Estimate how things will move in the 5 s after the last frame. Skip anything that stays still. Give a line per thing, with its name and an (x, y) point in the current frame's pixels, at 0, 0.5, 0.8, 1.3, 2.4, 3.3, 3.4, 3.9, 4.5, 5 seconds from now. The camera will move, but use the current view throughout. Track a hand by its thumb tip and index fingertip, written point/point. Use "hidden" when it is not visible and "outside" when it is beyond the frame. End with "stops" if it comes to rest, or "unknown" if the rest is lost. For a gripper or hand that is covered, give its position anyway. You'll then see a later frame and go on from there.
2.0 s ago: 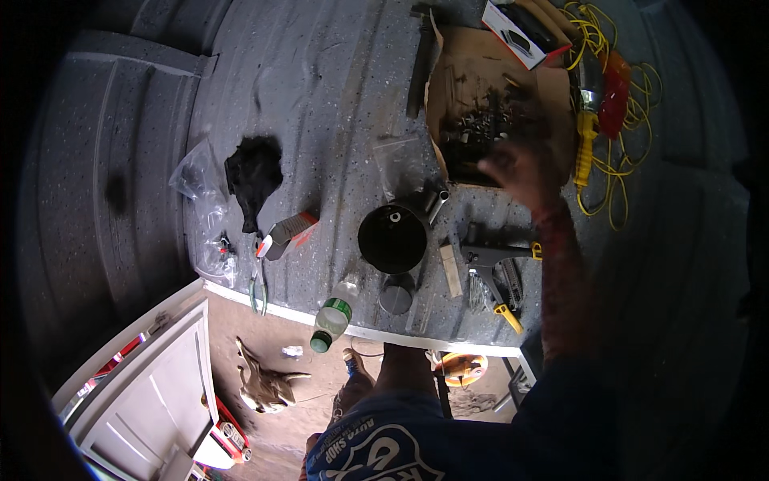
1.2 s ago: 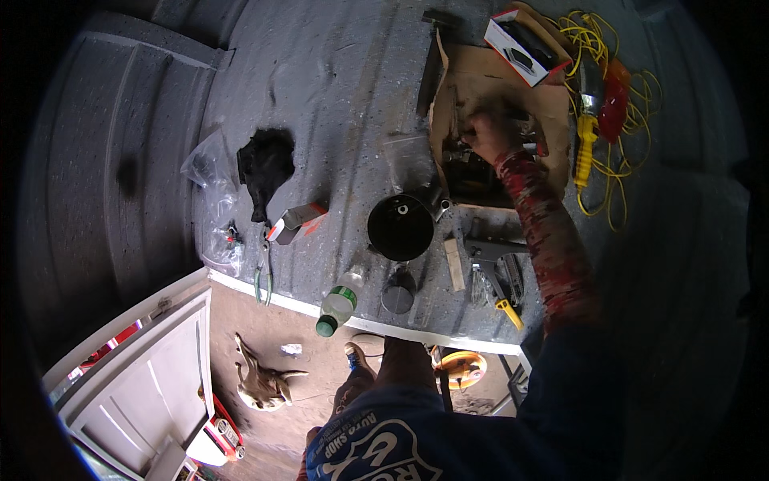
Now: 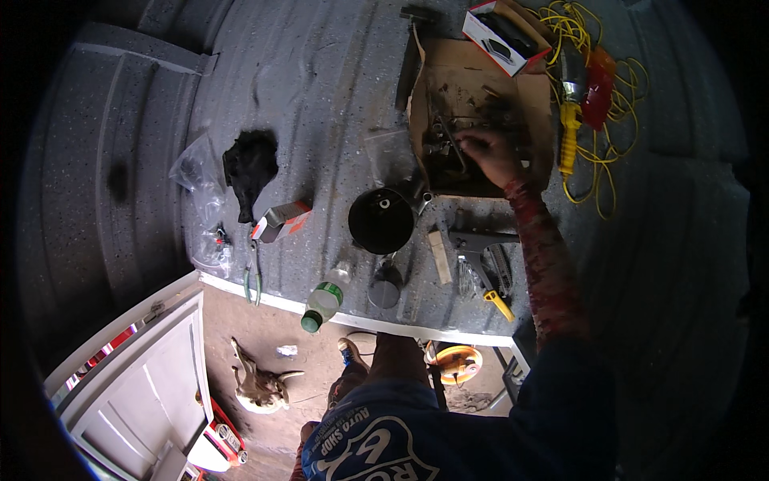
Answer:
right hand: (468, 139)/(464, 131) (519, 116)/(518, 112) (516, 110)/(518, 107) (459, 156)/(474, 140) (490, 146)/(489, 144) (489, 139)/(481, 140) (490, 140)/(479, 141) (459, 149)/(460, 144) (469, 158)/(460, 151) (459, 162)/(457, 156)

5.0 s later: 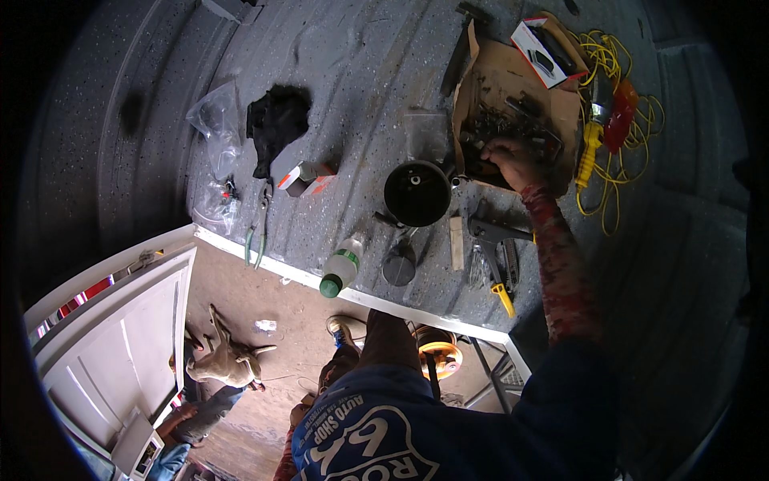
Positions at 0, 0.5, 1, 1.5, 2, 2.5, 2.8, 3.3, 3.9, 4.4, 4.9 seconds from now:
right hand: (487, 156)/(485, 151) (484, 154)/(477, 142) (495, 145)/(498, 137) (427, 320)/(411, 316) (264, 427)/(255, 428) (227, 441)/(224, 442) (207, 438)/(208, 440) (201, 445)/(205, 445) (198, 462)/(203, 461) (196, 456)/(200, 455) (192, 450)/(196, 451)

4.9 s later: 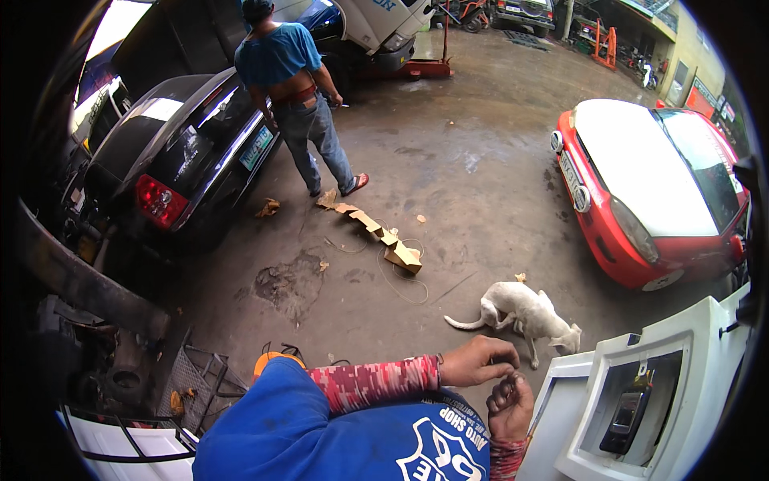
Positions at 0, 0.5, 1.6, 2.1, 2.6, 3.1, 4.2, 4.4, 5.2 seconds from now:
small brass-colored bolt: hidden hidden (545, 354) (596, 382) (619, 380) (619, 407) (640, 382) (636, 383) hidden
left hand: (508, 373)/(512, 366) (518, 379)/(529, 368) (545, 349)/(546, 351) (597, 375)/(597, 378) (614, 376)/(623, 380) (612, 402)/(613, 411) (636, 377)/(638, 382) (631, 376)/(637, 379) (618, 411)/(619, 421)
right hand: (522, 380)/(513, 379) (542, 374)/(536, 368) (561, 402)/(563, 392) (590, 455)/(620, 452) (617, 416)/(661, 397) (628, 413)/(640, 418) (627, 399)/(635, 394) (630, 396)/(644, 397) (629, 420)/(637, 429)

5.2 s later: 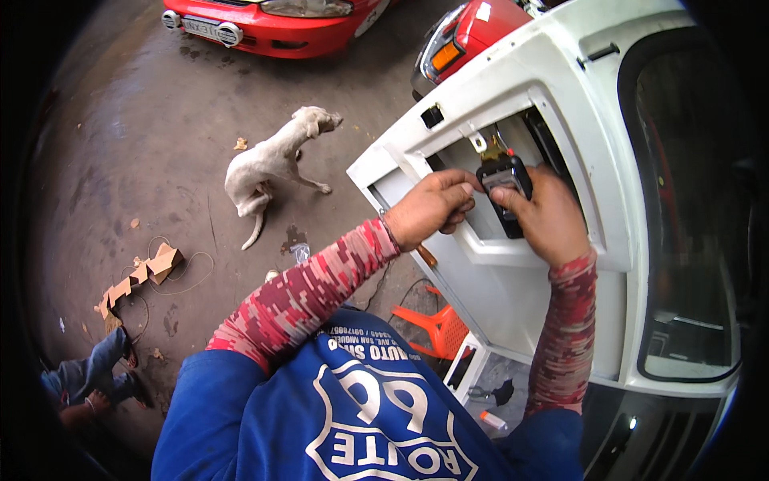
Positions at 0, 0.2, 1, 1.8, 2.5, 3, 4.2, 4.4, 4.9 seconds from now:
black and chrome door handle: (506, 190) (510, 185) (517, 168) (517, 184) (518, 205) (509, 201) (505, 197) (503, 189) (509, 181)
small brass-colored bolt: hidden hidden hidden hidden hidden hidden (479, 145) (484, 143) (498, 137)
left hand: (473, 191)/(483, 195) (480, 213)/(497, 214) (528, 219)/(520, 233) (517, 231)/(512, 232) (511, 221)/(510, 241) (500, 223)/(493, 240) (472, 147)/(475, 139) (479, 148)/(483, 138) (490, 139)/(488, 131)
right hand: (498, 193)/(513, 186) (500, 185)/(510, 187) (512, 170)/(531, 172) (516, 187)/(519, 168) (530, 237)/(528, 171) (514, 224)/(526, 183) (510, 218)/(528, 186) (509, 209)/(528, 180) (513, 202)/(533, 177)

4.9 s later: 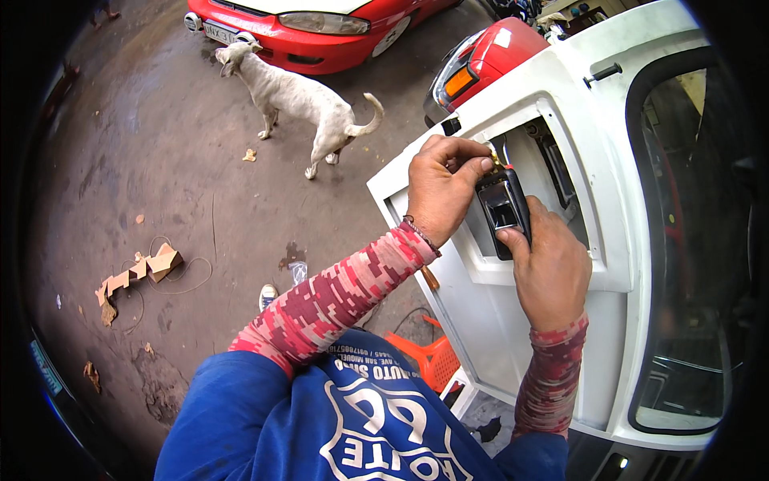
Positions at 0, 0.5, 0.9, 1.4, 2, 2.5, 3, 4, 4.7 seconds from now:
black and chrome door handle: (503, 209) (506, 200) (514, 185) (516, 189) (489, 206) (447, 224) (413, 244) (434, 240) (442, 237)
small brass-colored bolt: (493, 160) (498, 153) (505, 144) hidden hidden hidden hidden hidden hidden
left hand: (484, 162)/(482, 152) (494, 150)/(500, 161) (503, 139)/(508, 153) (506, 139)/(512, 152) (484, 139)/(488, 159) (441, 154)/(453, 166) (427, 168)/(440, 179) (428, 164)/(438, 182) (422, 164)/(432, 179)
right hand: (505, 233)/(530, 205) (510, 223)/(534, 210) (523, 200)/(541, 188) (524, 202)/(543, 189) (482, 209)/(472, 196) (455, 214)/(446, 186) (434, 227)/(407, 199) (433, 219)/(425, 193) (453, 173)/(438, 159)

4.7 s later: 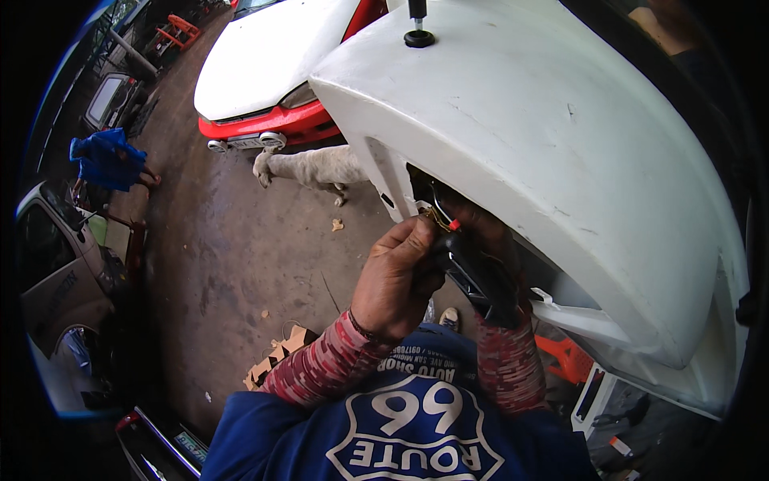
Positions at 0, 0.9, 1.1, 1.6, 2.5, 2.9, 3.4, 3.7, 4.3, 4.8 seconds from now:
black and chrome door handle: (477, 278) (484, 283) (482, 283) (473, 287) (482, 285) (478, 280) (474, 278) (475, 282) (470, 279) (446, 308)
left hand: (417, 221)/(443, 223) (427, 217)/(444, 233) (425, 221)/(445, 227) (420, 219)/(437, 232) (425, 226)/(446, 232) (422, 221)/(444, 233) (418, 213)/(437, 229) (421, 221)/(442, 235) (414, 224)/(438, 227) (392, 268)/(415, 258)
right hand: (460, 204)/(444, 193) (462, 210)/(448, 201) (454, 239)/(450, 211) (459, 259)/(464, 227) (469, 214)/(452, 204) (453, 208)/(444, 193) (448, 212)/(441, 194) (447, 241)/(445, 213) (448, 214)/(439, 207) (421, 263)/(412, 229)

